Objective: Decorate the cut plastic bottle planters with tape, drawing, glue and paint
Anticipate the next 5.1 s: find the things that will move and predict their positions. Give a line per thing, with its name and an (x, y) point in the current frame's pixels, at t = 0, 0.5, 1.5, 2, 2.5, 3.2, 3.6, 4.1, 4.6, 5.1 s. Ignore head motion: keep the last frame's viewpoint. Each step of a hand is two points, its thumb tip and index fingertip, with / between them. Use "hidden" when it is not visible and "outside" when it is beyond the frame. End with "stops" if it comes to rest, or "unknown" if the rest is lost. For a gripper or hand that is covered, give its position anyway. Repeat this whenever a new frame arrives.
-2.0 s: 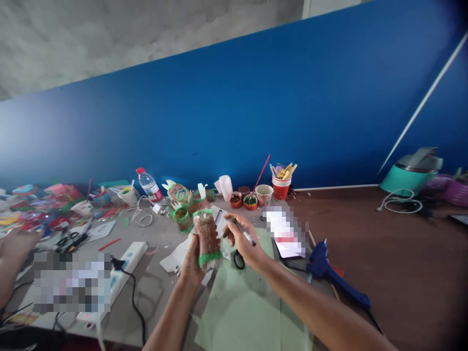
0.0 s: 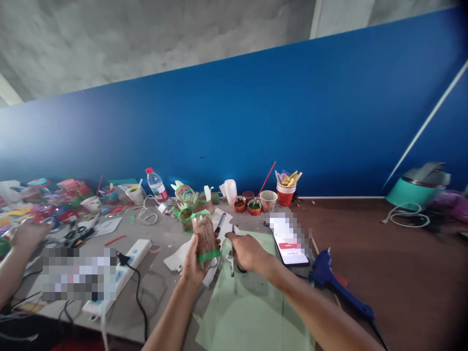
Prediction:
brown and green bottle planter: (205, 240) (204, 239) (208, 241) (210, 242) (211, 243) (211, 243) (211, 241) (210, 240) (213, 241) (226, 234)
slim drawing pen: (232, 261) (222, 244) (222, 244) (222, 244) (222, 244) (222, 244) (222, 244) (222, 244) hidden hidden
long red paintbrush: (267, 180) (267, 180) (267, 180) (267, 180) (267, 180) (265, 185) (267, 184) (296, 199) (284, 228) (309, 247)
left hand: (200, 233)/(212, 232) (198, 234)/(209, 231) (204, 236)/(213, 232) (206, 237)/(213, 232) (207, 235)/(214, 230) (209, 238)/(216, 233) (207, 238)/(214, 232) (207, 237)/(214, 231) (205, 232)/(218, 233) (217, 224)/(232, 227)
right hand: (237, 251)/(227, 240) (235, 247)/(222, 231) (253, 196)/(251, 200) unknown

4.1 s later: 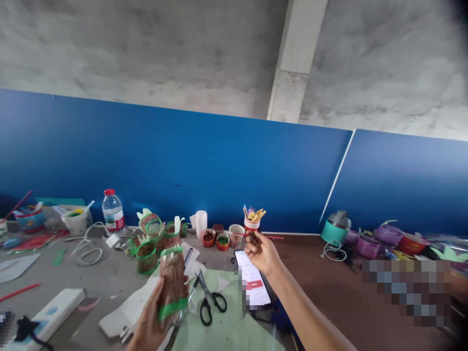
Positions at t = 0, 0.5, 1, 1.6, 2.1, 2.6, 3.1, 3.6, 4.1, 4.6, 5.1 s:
brown and green bottle planter: (173, 285) (177, 285) (194, 275) (200, 286) (202, 287) stops
long red paintbrush: (262, 236) (254, 267) (275, 285) (271, 289) (271, 285) (273, 281) stops
left hand: (170, 281)/(179, 273) (169, 274)/(185, 275) (186, 263)/(202, 266) (194, 275)/(203, 273) (198, 279)/(202, 270) (199, 279)/(203, 270) (199, 279)/(202, 268) (200, 277)/(206, 268) (204, 278)/(208, 267) stops
right hand: (251, 229)/(249, 235) (241, 264)/(233, 261) (250, 270)/(242, 264) (246, 276)/(239, 275) (246, 274)/(239, 275) (248, 272)/(241, 274) (247, 271)/(240, 276) (248, 273)/(241, 275) (244, 274)/(237, 277) (245, 273)/(238, 276) (246, 271)/(239, 274)

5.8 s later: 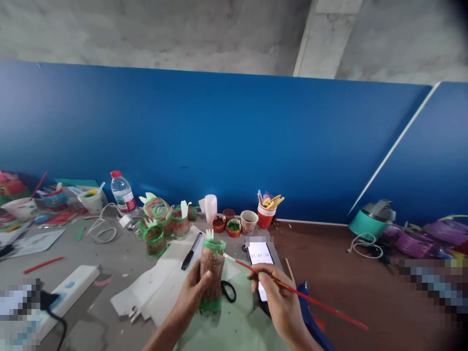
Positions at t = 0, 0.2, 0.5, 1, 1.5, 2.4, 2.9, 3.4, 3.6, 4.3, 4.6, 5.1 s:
brown and green bottle planter: (212, 277) (212, 277) (211, 276) (210, 275) (210, 274) (205, 274) (209, 276) (203, 271) (204, 273) stops
long red paintbrush: (294, 291) (293, 291) (292, 288) (285, 285) (288, 282) (273, 278) (266, 276) (278, 296) (268, 300) (264, 308) (264, 308) (271, 307)
left hand: (212, 268)/(214, 256) (212, 268)/(214, 256) (209, 265)/(214, 253) (206, 264)/(212, 252) (205, 265)/(212, 257) (195, 262)/(210, 266) (198, 260)/(215, 257) (196, 260)/(210, 260) (198, 261)/(211, 259) (203, 262)/(209, 251) (204, 264)/(211, 254) (205, 265)/(212, 255)
right hand: (259, 272)/(249, 273) (258, 272)/(249, 273) (261, 271)/(252, 271) (257, 271)/(249, 268) (258, 266)/(251, 263) unknown

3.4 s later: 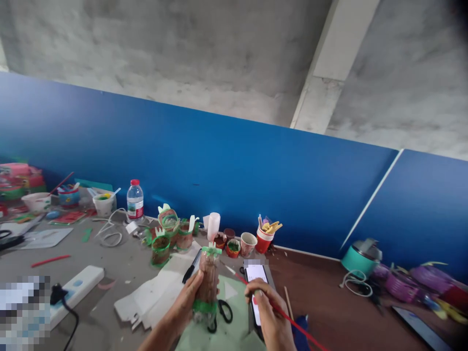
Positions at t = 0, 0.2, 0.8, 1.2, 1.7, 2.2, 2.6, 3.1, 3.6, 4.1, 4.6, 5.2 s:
long red paintbrush: (278, 309) (269, 312) (265, 320) (265, 321) (271, 321) (268, 322) (269, 323) (266, 324) (268, 324) (273, 323) (272, 322) (276, 324)
left hand: (204, 270)/(213, 274) (206, 272)/(214, 273) (208, 275)/(212, 267) (210, 276)/(214, 269) (211, 277)/(214, 270) (212, 278)/(215, 272) (212, 279)/(216, 273) (213, 281)/(216, 273) (213, 281)/(216, 273) (210, 279)/(214, 271) stops
right hand: (257, 292)/(246, 295) (256, 293)/(246, 285) (251, 302)/(240, 297) (250, 299)/(240, 296) (253, 297)/(243, 294) (252, 300)/(241, 296) (250, 300)/(240, 296) (249, 300)/(239, 296) (250, 300)/(240, 294) (254, 298)/(243, 294) stops

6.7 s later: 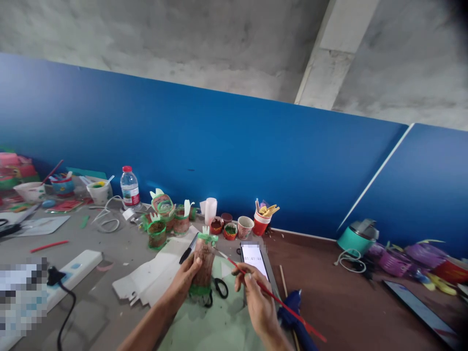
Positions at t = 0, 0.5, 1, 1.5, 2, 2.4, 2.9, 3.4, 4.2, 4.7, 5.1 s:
long red paintbrush: (271, 295) (275, 298) (275, 295) (275, 291) (274, 290) (273, 288) (275, 286) (274, 286) (271, 286) stops
left hand: (201, 256)/(205, 249) (201, 258)/(207, 249) (201, 258)/(206, 249) (201, 259)/(209, 259) (200, 260)/(210, 262) (198, 257)/(212, 259) (198, 255)/(211, 261) (199, 262)/(209, 268) (200, 260)/(209, 260) stops
right hand: (248, 274)/(238, 267) (251, 273)/(242, 264) (249, 268)/(242, 263) (251, 268)/(245, 263) (252, 268)/(246, 263) (252, 266)/(247, 262) (253, 266)/(248, 262) (251, 266)/(246, 263) (250, 267)/(245, 263) stops

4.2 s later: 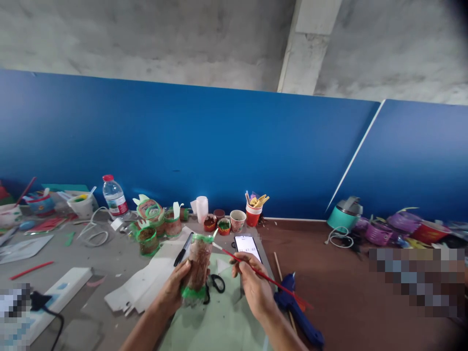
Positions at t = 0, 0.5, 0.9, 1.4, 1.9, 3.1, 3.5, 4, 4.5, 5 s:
left hand: (192, 260)/(202, 259) (193, 261)/(201, 257) (193, 260)/(201, 255) (194, 263)/(201, 255) (196, 263)/(201, 248) (199, 264)/(203, 252) (196, 261)/(200, 251) (193, 259)/(202, 259) unknown
right hand: (240, 260)/(236, 256) (239, 259)/(235, 256) (238, 259)/(235, 256) (239, 261)/(236, 257) (236, 263)/(232, 261) (235, 268)/(229, 267) (237, 263)/(232, 261) (238, 263)/(233, 259) (241, 260)/(238, 256) (241, 259)/(238, 256)

